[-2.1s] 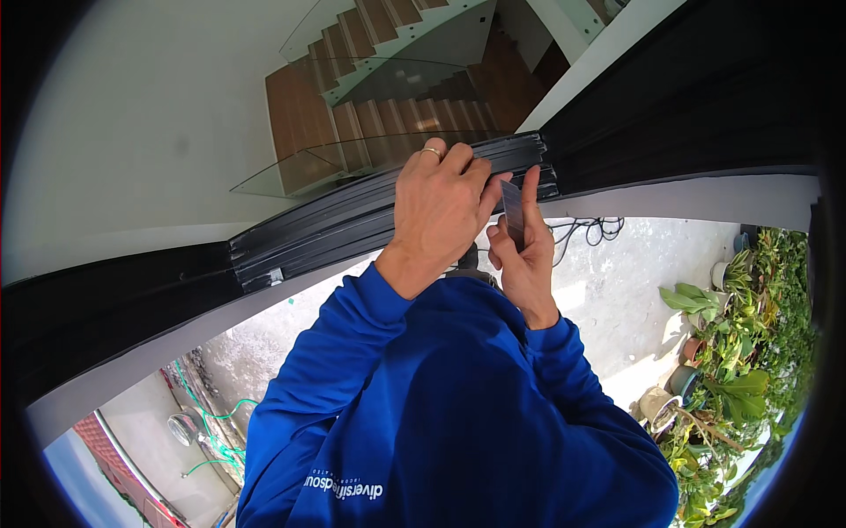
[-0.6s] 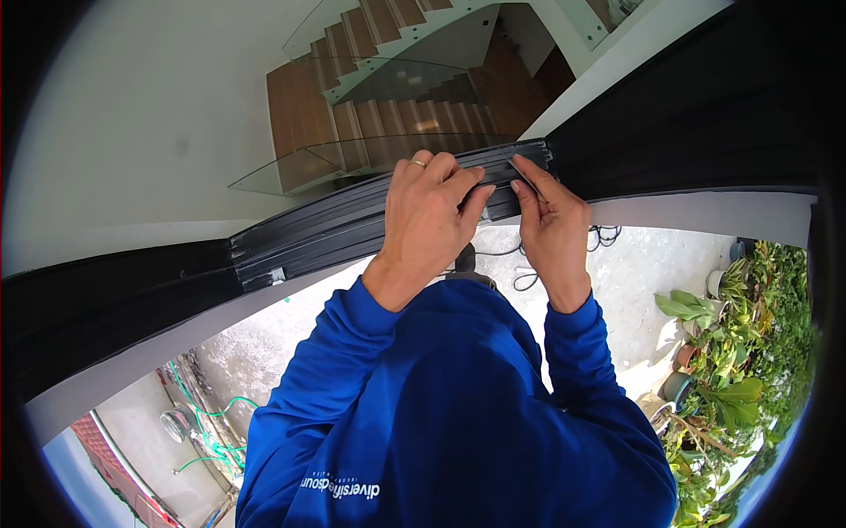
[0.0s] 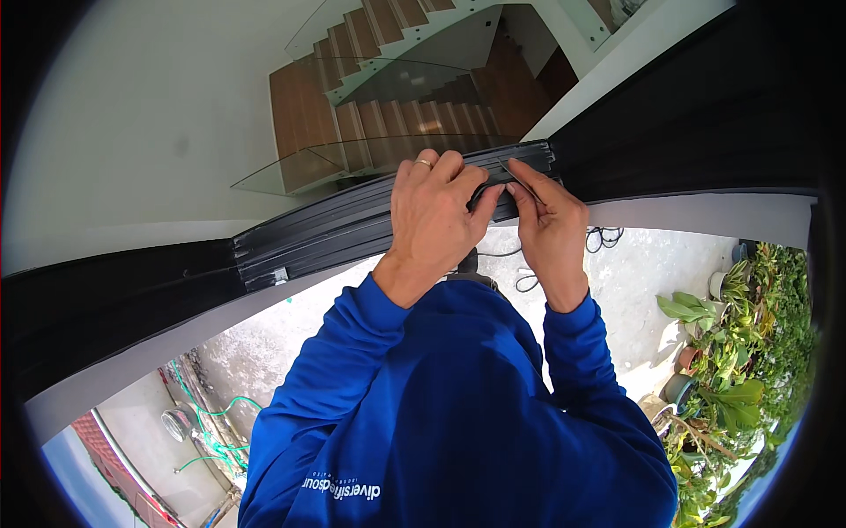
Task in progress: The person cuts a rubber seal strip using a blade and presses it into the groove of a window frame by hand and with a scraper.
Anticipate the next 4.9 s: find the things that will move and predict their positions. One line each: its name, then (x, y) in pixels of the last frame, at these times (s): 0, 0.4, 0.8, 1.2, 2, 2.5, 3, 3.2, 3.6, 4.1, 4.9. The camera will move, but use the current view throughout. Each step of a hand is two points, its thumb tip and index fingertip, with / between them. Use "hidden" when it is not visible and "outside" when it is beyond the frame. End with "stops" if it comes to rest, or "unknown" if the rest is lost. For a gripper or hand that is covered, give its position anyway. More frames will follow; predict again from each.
flat metal blade: (524, 183) (519, 214) (509, 218) (522, 195) (514, 179) (499, 183) (502, 183) (499, 182) (472, 182) (477, 183) (488, 183)
black rubber seal strip: (484, 189) (481, 191) (476, 194) (480, 189) (453, 198) (456, 198) (441, 204) (440, 205) (438, 203) (441, 203) (442, 222)
left hand: (494, 191)/(481, 176) (492, 191)/(479, 179) (493, 191)/(477, 178) (494, 190)/(480, 175) (467, 197)/(459, 182) (470, 198)/(460, 179) (453, 205)/(444, 184) (453, 202)/(446, 185) (450, 202)/(444, 183) (454, 200)/(444, 184) (441, 294)/(416, 275)
right hand: (514, 189)/(514, 159) (507, 223)/(550, 179) (496, 232)/(535, 176) (514, 208)/(520, 175) (509, 197)/(507, 180) (495, 190)/(495, 172) (494, 189)/(496, 173) (490, 194)/(494, 172) (473, 193)/(477, 179) (480, 194)/(481, 178) (483, 191)/(481, 175)

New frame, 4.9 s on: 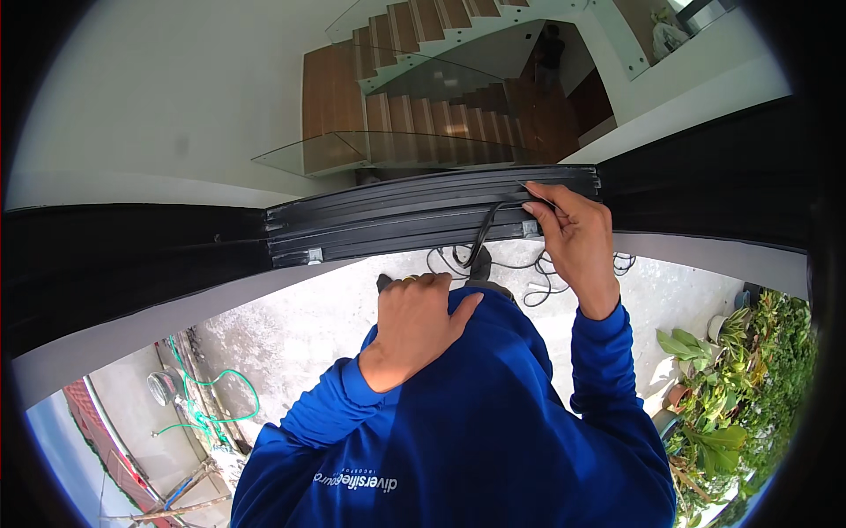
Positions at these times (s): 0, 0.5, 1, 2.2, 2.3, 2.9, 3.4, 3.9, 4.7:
flat metal blade: (537, 197) (537, 197) (534, 198) (512, 197) (513, 198) (515, 202) (512, 212) (512, 199) (492, 200)
black rubber seal strip: (485, 227) (429, 242) (430, 212) (481, 204) (480, 204) (483, 203) (463, 215) (465, 206) (427, 214)
left hand: (470, 297)/(448, 275) (365, 293)/(356, 274) (337, 226)/(339, 209) (475, 214)/(460, 195) (473, 214)/(461, 197) (477, 213)/(459, 196) (453, 224)/(437, 205) (454, 213)/(439, 199) (403, 227)/(389, 204)
right hand: (531, 204)/(531, 188) (530, 205)/(532, 186) (520, 213)/(528, 188) (498, 208)/(511, 189) (496, 210)/(508, 189) (497, 208)/(507, 187) (494, 217)/(506, 197) (490, 211)/(508, 189) (479, 209)/(497, 195)

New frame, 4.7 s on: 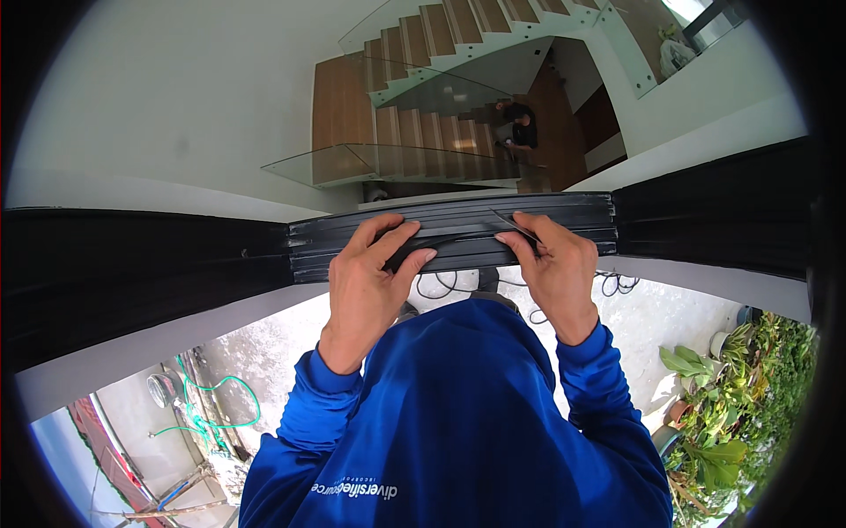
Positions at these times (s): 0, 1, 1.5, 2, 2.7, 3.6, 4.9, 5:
flat metal blade: (514, 226) (482, 209) (507, 215) (501, 215) (597, 241) (519, 225) (539, 205) (539, 205)
black rubber seal strip: (452, 238) (454, 218) (472, 222) (473, 227) (478, 228) (478, 230) (466, 227) (461, 225)
left hand: (428, 250)/(415, 227) (447, 229)/(435, 215) (456, 232)/(441, 216) (446, 229)/(432, 216) (452, 230)/(437, 215) (454, 230)/(440, 219) (430, 234)/(416, 218) (431, 230)/(416, 215)
right hand: (501, 235)/(519, 221) (475, 224)/(488, 209) (502, 226)/(514, 213) (501, 225)/(510, 210) (568, 260)/(610, 223) (511, 238)/(522, 204) (529, 222)/(550, 211) (527, 227)/(548, 208)

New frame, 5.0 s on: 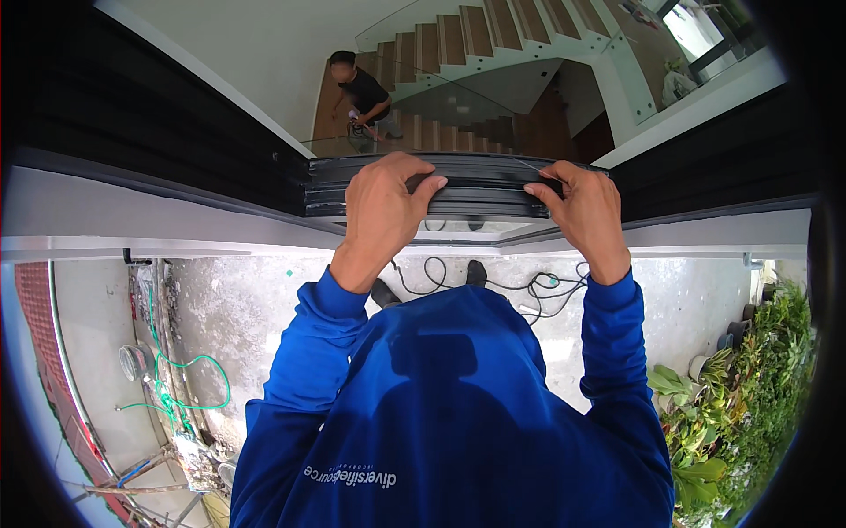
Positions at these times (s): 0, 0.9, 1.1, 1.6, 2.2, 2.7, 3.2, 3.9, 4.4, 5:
flat metal blade: (539, 172) (471, 174) (473, 172) (473, 172) (473, 171) (469, 168) (426, 174) (416, 182) (421, 168) (439, 175)
black rubber seal strip: (468, 181) (457, 179) (457, 177) (434, 183) (423, 181) (419, 181) (417, 185) (411, 191) (401, 180) (410, 182)
left hand: (440, 181)/(428, 168) (446, 182)/(434, 172) (447, 185)/(432, 172) (393, 199)/(381, 178) (373, 179)/(364, 171) (374, 185)/(366, 181) (403, 186)/(388, 166) (391, 185)/(386, 172) (380, 182)/(376, 173) (389, 183)/(377, 172)
right hand: (528, 189)/(548, 176) (474, 183)/(488, 177) (473, 182)/(489, 177) (467, 182)/(486, 175) (468, 183)/(489, 174) (461, 184)/(483, 172) (432, 186)/(455, 177) (428, 187)/(443, 175) (417, 184)/(437, 169) (439, 186)/(458, 174)

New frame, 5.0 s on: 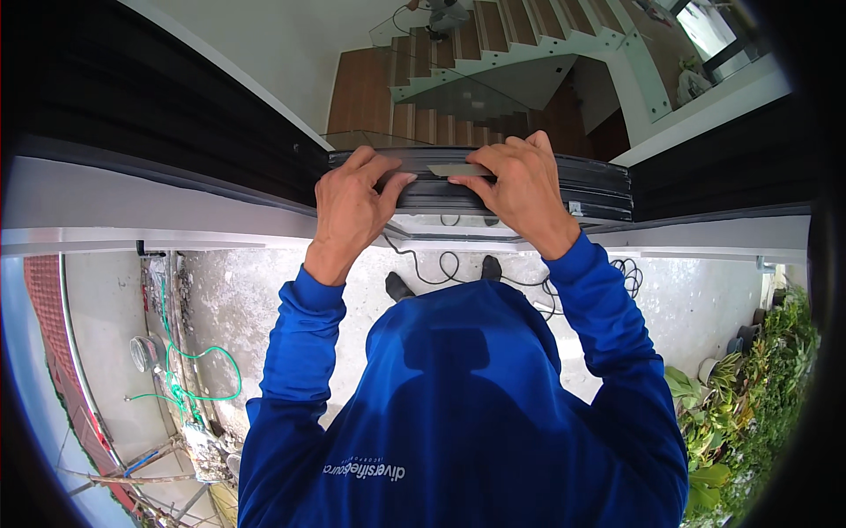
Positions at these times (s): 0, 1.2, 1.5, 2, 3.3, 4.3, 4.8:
flat metal blade: (457, 170) (460, 177) (419, 172) (410, 167) (399, 160) (377, 158) (362, 162)
black rubber seal strip: (428, 177) (425, 179) (399, 182) (385, 179) (354, 180) (351, 182) (338, 182)
left hand: (407, 177)/(395, 166) (402, 180)/(391, 162) (384, 182)/(374, 156) (368, 180)/(365, 169) (326, 207)/(319, 209) (337, 212)/(331, 213) (332, 207)/(325, 216)
right hand: (457, 181)/(476, 169) (475, 193)/(493, 168) (424, 182)/(438, 171) (411, 182)/(431, 167) (391, 183)/(417, 166) (377, 182)/(404, 168) (362, 180)/(385, 171)

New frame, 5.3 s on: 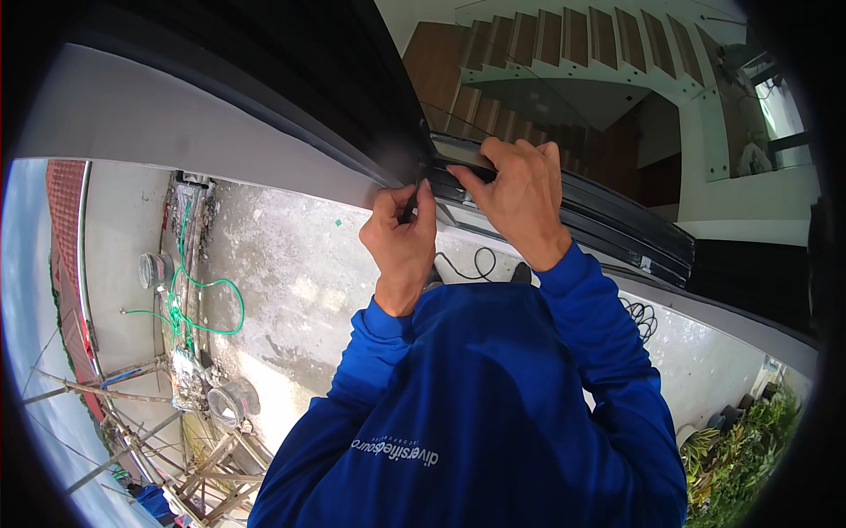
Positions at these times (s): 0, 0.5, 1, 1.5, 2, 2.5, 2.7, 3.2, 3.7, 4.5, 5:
flat metal blade: (461, 152) (468, 149) (470, 150) (470, 150) (471, 152) (449, 189) (443, 195) (440, 195) (442, 203) (438, 244) (429, 238)
black rubber seal strip: (438, 164) (439, 165) (439, 164) (440, 165) (438, 167) (430, 171) (434, 172) (435, 170) (442, 171) (495, 181) (435, 170)
left hand: (427, 183)/(413, 193) (428, 175)/(412, 191) (421, 170)/(412, 192) (422, 166)/(416, 193) (424, 178)/(413, 192) (425, 192)/(417, 190) (427, 195)/(420, 192) (429, 196)/(425, 194) (429, 202)/(427, 199) (443, 250)/(452, 259) (437, 246)/(436, 265)
right hand: (457, 171)/(486, 171) (461, 171)/(492, 164) (464, 172)/(494, 168) (463, 171)/(495, 171) (461, 175)/(491, 165) (471, 210)/(483, 209) (464, 211)/(476, 214) (465, 214)/(472, 215) (454, 211)/(463, 209) (458, 268)/(460, 268) (442, 177)/(455, 155)

